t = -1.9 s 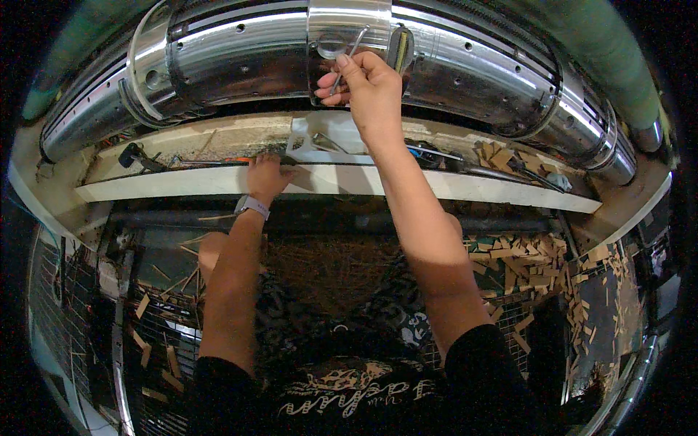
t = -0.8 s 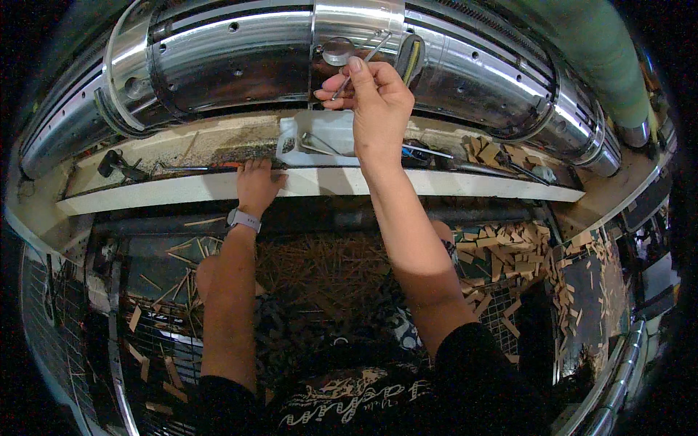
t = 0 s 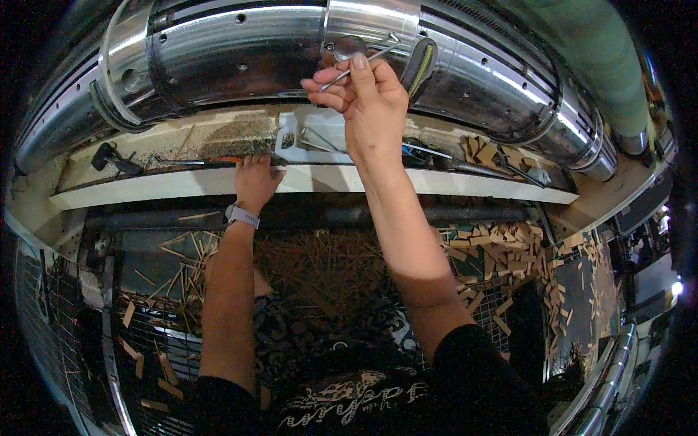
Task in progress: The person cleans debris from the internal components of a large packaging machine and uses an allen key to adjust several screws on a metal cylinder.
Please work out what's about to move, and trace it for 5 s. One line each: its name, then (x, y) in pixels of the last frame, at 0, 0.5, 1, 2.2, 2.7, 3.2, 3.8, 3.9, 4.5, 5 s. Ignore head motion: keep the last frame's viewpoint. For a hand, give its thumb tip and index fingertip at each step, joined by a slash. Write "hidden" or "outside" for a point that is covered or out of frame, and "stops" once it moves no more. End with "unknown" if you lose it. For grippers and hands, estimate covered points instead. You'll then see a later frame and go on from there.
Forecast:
small thin allen key: (360, 65) (368, 54) (424, 49) (133, 96) (113, 99) (114, 74) (273, 132) (307, 127) (324, 148) (330, 154)
left hand: (281, 171)/(266, 162) (280, 172)/(265, 161) (280, 173)/(266, 163) (289, 166)/(284, 158) (288, 155)/(285, 145) (296, 160)/(300, 156) (292, 174)/(283, 161) (291, 177)/(281, 162) (285, 179)/(273, 167) (285, 179)/(272, 167)
right hand: (362, 56)/(342, 69) (362, 50)/(338, 60) (433, 62)/(432, 71) (130, 101)/(135, 104) (112, 101)/(118, 106) (135, 80)/(139, 93) (279, 134)/(285, 136) (312, 132)/(316, 131) (339, 150)/(325, 146) (342, 154)/(342, 150)

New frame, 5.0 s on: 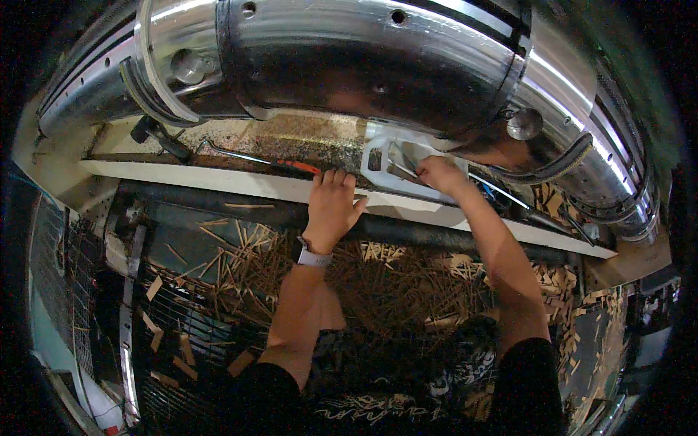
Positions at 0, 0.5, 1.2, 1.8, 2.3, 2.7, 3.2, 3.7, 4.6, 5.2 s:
large long allen key: hidden hidden (393, 165) (411, 169) (386, 191) (229, 168) (267, 147) (241, 146) (266, 144) (314, 133)
left hand: (362, 198)/(350, 183) (360, 198)/(345, 183) (359, 194)/(345, 178) (360, 191)/(345, 178) (362, 188)/(347, 178) (359, 165)/(345, 144) (363, 166)/(354, 142) (369, 173)/(360, 149) (376, 199)/(371, 177) (361, 199)/(355, 182)
right hand: (421, 176)/(422, 170) (401, 182)/(402, 176) (405, 180)/(403, 176) (420, 168)/(420, 161) (376, 228)/(374, 220) (239, 164)/(241, 163) (262, 142)/(266, 144) (241, 136)/(239, 142) (270, 140)/(251, 168) (336, 135)/(350, 167)

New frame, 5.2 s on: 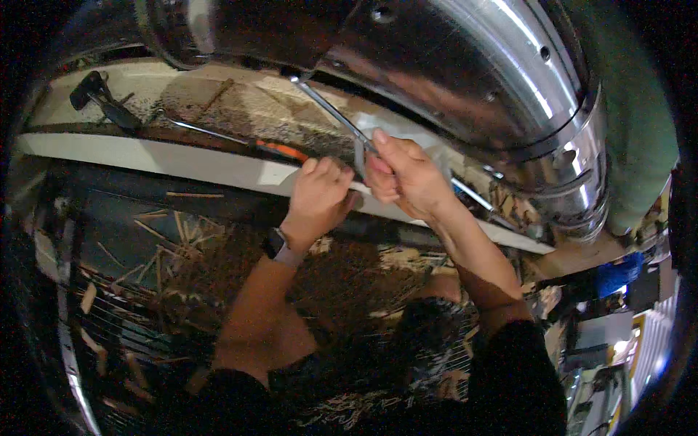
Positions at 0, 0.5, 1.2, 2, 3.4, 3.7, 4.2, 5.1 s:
large long allen key: (340, 118) (326, 124) (204, 105) (291, 94) hidden hidden hidden hidden
left hand: (352, 197)/(349, 179) (293, 148)/(295, 127) (228, 123)/(242, 120) (268, 104)/(291, 76) (263, 90)/(317, 58) (328, 141)/(366, 88) (364, 75)/(342, 109) (260, 53)/(300, 90)
right hand: (370, 126)/(378, 166) (363, 175)/(367, 177) (309, 194)/(329, 165) (302, 191)/(328, 160) (309, 179)/(330, 160) (309, 181)/(328, 156) (313, 186)/(332, 163) (311, 190)/(331, 169)

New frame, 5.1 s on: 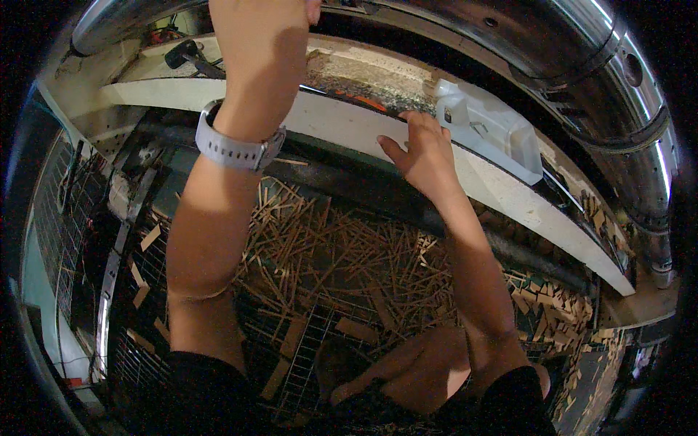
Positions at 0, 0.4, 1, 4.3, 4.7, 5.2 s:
large long allen key: hidden hidden outside (294, 36) (374, 25) (372, 24)
left hand: outside outside outside (296, 40)/(314, 66) (369, 8)/(378, 28) outside/(340, 8)

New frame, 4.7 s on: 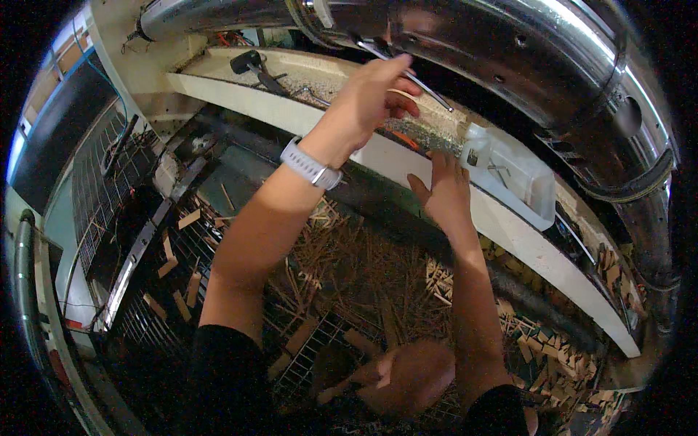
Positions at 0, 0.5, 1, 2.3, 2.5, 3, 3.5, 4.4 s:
large long allen key: (404, 74) (403, 72) (368, 81) (331, 35) (330, 35) (334, 36) (339, 39) (347, 45)
left hand: (399, 59)/(407, 76) (373, 46)/(378, 57) (349, 60)/(358, 64) (332, 18)/(349, 22) (338, 17)/(353, 22) (343, 46)/(365, 21) outside/(335, 3) (324, 18)/(359, 11)

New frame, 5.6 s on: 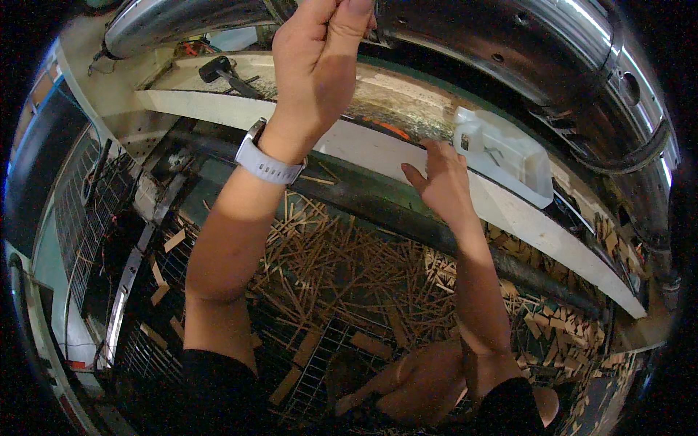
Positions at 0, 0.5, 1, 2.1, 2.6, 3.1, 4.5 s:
large long allen key: hidden hidden (301, 0) (496, 153) (513, 143) (517, 146) (525, 141)
left hand: outside/(357, 8) outside/(365, 15) outside (427, 144)/(416, 134) (422, 159)/(401, 145) (417, 157)/(404, 139) (415, 156)/(404, 142)
right hand: (408, 168)/(426, 148) (408, 166)/(425, 144) (396, 159)/(413, 139) (485, 177)/(472, 174) (507, 162)/(486, 168) (515, 159)/(493, 164) (528, 148)/(503, 164)

